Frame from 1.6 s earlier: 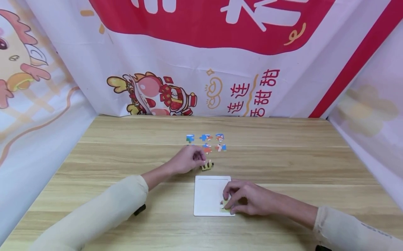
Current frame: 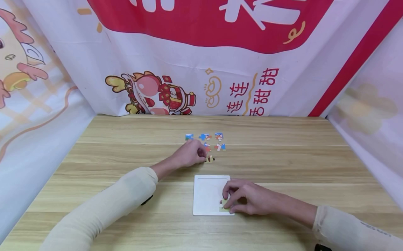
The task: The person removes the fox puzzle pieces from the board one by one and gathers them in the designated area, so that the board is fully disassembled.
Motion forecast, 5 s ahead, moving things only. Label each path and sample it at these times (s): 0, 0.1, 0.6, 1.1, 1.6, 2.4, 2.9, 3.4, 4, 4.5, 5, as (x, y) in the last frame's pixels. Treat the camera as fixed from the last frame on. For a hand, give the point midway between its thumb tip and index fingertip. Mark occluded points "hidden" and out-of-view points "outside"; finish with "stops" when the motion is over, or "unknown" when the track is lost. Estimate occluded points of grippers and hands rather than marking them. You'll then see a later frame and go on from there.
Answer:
yellow-green corner puzzle piece: (224, 206) (224, 206) (224, 206) (224, 206) (224, 206) (225, 205) (224, 205) (225, 200) (226, 179) (227, 165) hidden
left hand: (203, 159) (203, 159) (202, 169) (200, 192) stops
right hand: (224, 211) (224, 211) (223, 210) (220, 206) (220, 206) (220, 207) (219, 205) (220, 195) (222, 174) (223, 160) unknown

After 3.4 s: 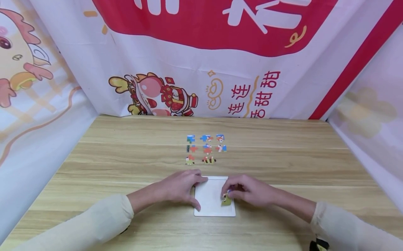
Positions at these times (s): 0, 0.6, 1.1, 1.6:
yellow-green corner puzzle piece: (226, 201) (227, 180) (228, 165) hidden
right hand: (221, 195) (224, 175) (224, 161) unknown

